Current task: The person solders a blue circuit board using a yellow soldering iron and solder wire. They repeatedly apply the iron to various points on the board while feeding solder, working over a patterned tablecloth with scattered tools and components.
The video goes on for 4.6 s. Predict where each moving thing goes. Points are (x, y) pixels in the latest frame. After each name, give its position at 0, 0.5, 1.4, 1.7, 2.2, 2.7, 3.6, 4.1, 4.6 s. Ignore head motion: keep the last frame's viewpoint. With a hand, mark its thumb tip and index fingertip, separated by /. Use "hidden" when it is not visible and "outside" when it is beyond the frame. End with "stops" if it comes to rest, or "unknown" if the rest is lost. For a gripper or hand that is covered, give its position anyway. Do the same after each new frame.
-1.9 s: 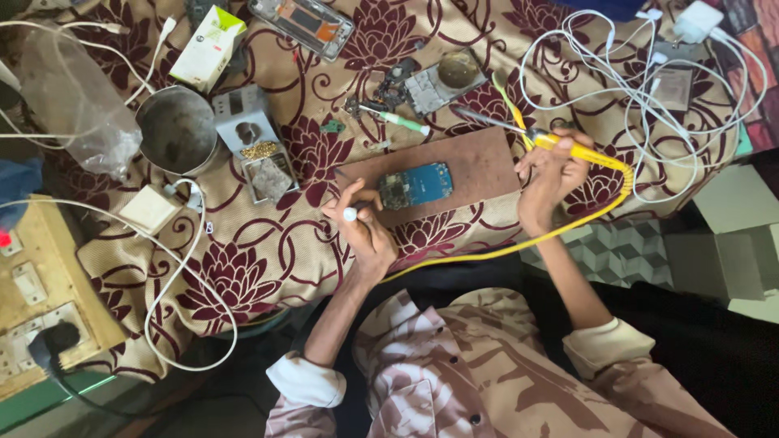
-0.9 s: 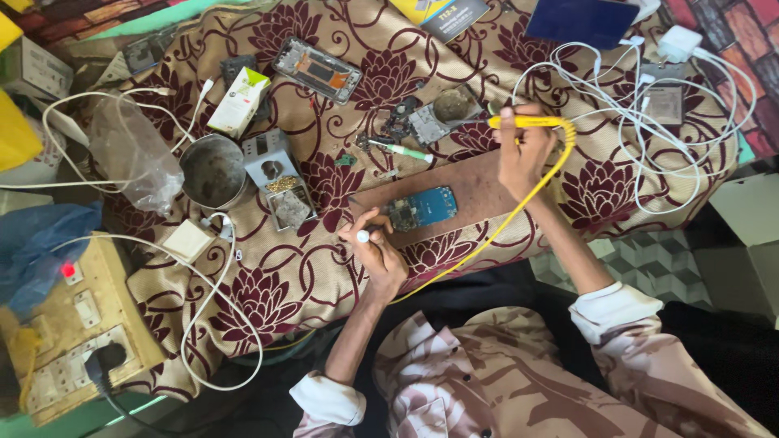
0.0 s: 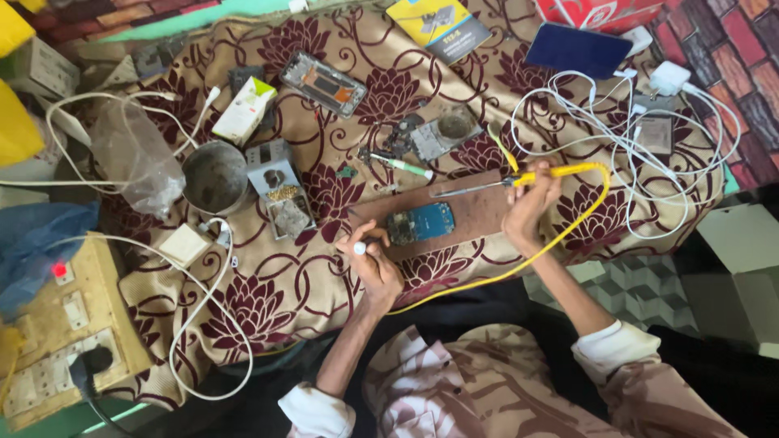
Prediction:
yellow soldering iron: (526, 179) (544, 199) (538, 210) (538, 209) (540, 204) (539, 205) (535, 208) (536, 207) (544, 205)
right hand: (547, 158)/(541, 159) (572, 179)/(562, 180) (563, 196)/(553, 201) (562, 194)/(552, 199) (566, 188)/(554, 191) (567, 191)/(554, 195) (559, 192)/(548, 197) (560, 188)/(551, 196) (570, 190)/(559, 193)

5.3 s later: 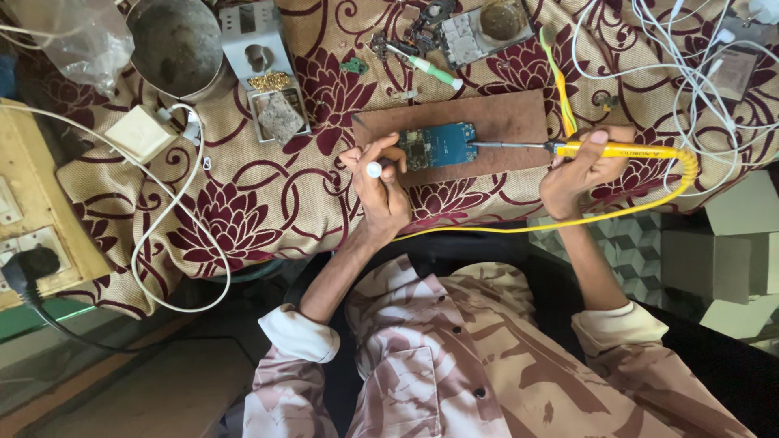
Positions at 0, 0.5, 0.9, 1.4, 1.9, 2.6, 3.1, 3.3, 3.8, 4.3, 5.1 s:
yellow soldering iron: (568, 148) (575, 138) (576, 146) (567, 150) (570, 149) (572, 150) (543, 144) (546, 127) (535, 151) (535, 128) (534, 141)
right hand: (603, 132)/(592, 138) (616, 123)/(601, 128) (613, 135)/(597, 134) (609, 136)/(591, 129) (609, 138)/(600, 124) (610, 135)/(597, 139) (552, 126)/(554, 141) (564, 101)/(564, 125) (539, 124)/(543, 153) (534, 105)/(547, 135) (531, 121)/(543, 149)

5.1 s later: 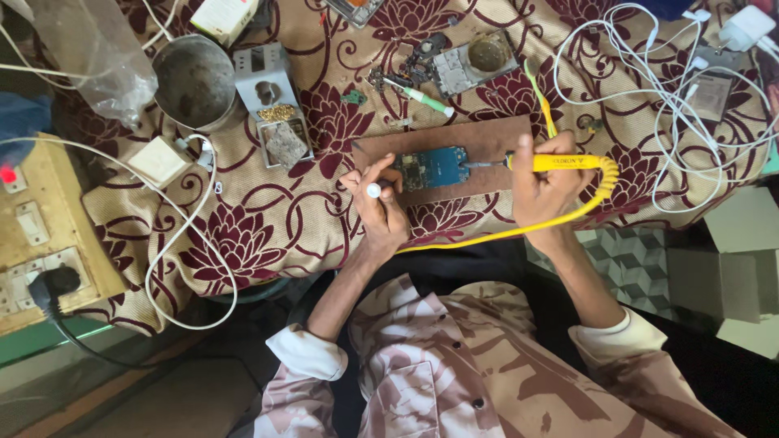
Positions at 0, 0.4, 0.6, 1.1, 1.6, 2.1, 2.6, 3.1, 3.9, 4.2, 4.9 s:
yellow soldering iron: (526, 162) (573, 135) (570, 96) (536, 72) (542, 68) (572, 118) (561, 158) (546, 166) (552, 164) stops
white-capped precision screwdriver: (370, 183) (370, 184) (373, 185) (381, 187) (378, 185) (361, 178) (359, 178) stops
left hand: (388, 184)/(391, 154) (388, 188)/(391, 156) (390, 186)/(393, 159) (397, 186)/(400, 163) (395, 185)/(397, 160) (378, 181)/(382, 157) (376, 182)/(381, 158) (371, 183)/(375, 162) stops
right hand: (522, 144)/(535, 169) (593, 127)/(592, 138) (577, 81)/(577, 95) (540, 52)/(543, 70) (532, 51)/(539, 69) (604, 110)/(578, 105) (590, 136)/(572, 142) (568, 150)/(552, 153) (577, 149)/(560, 156) (580, 147)/(564, 155) (580, 146)/(567, 154)

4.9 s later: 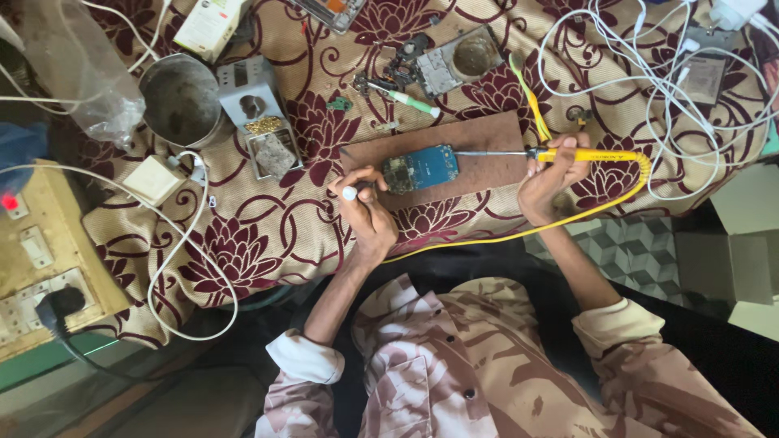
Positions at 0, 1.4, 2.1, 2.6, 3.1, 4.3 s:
right hand: (573, 137)/(561, 145) (580, 135)/(567, 141) (574, 137)/(560, 146) (573, 137)/(560, 149) (552, 131)/(545, 145) (591, 145)/(583, 149)

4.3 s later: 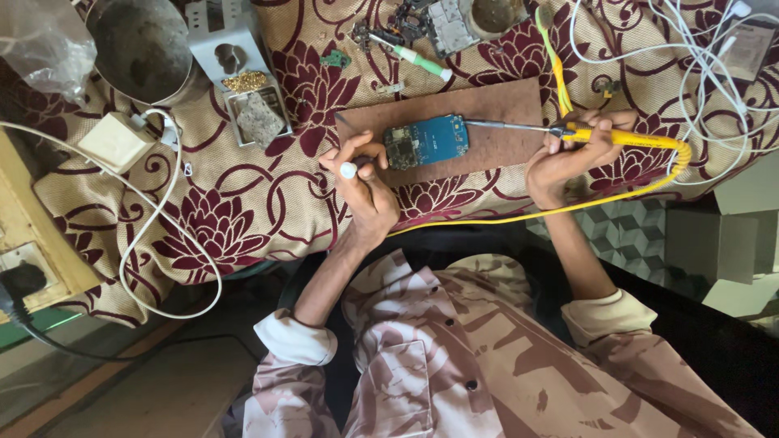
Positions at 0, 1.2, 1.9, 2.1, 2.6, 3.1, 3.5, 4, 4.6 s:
yellow soldering iron: (577, 133) (575, 126) (565, 129) (553, 125) (535, 113) (533, 115) (535, 120) (581, 85) (559, 20)
white-capped precision screwdriver: (347, 163) (350, 158) (354, 156) stops
left hand: (365, 161)/(367, 135) (369, 158)/(368, 131) (375, 153)/(376, 125) stops
right hand: (610, 121)/(600, 125) (608, 117)/(604, 116) (586, 117)/(578, 134) (564, 110)/(559, 128) (540, 85)/(542, 121) (536, 80)/(542, 116) (539, 94)/(557, 104) (604, 62)/(593, 86) (565, 2)/(568, 19)

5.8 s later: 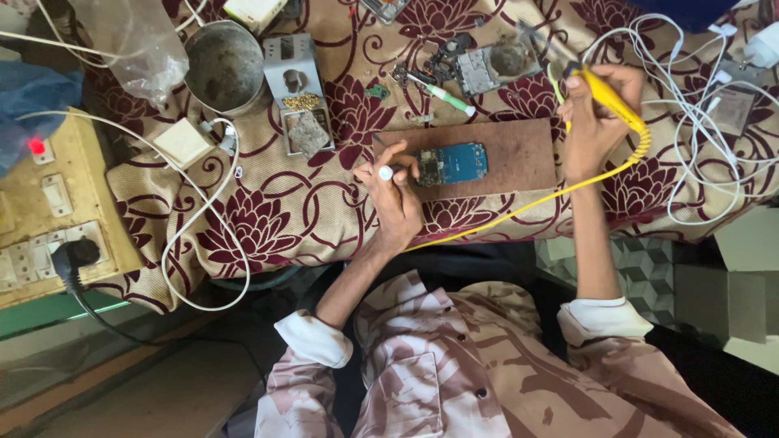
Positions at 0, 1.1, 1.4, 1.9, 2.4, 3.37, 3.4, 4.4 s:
yellow soldering iron: (582, 75) (541, 173) (541, 185) (534, 186) stops
right hand: (575, 73)/(593, 75) (562, 166)/(559, 166) (567, 175)/(558, 172) (559, 176)/(556, 172) stops

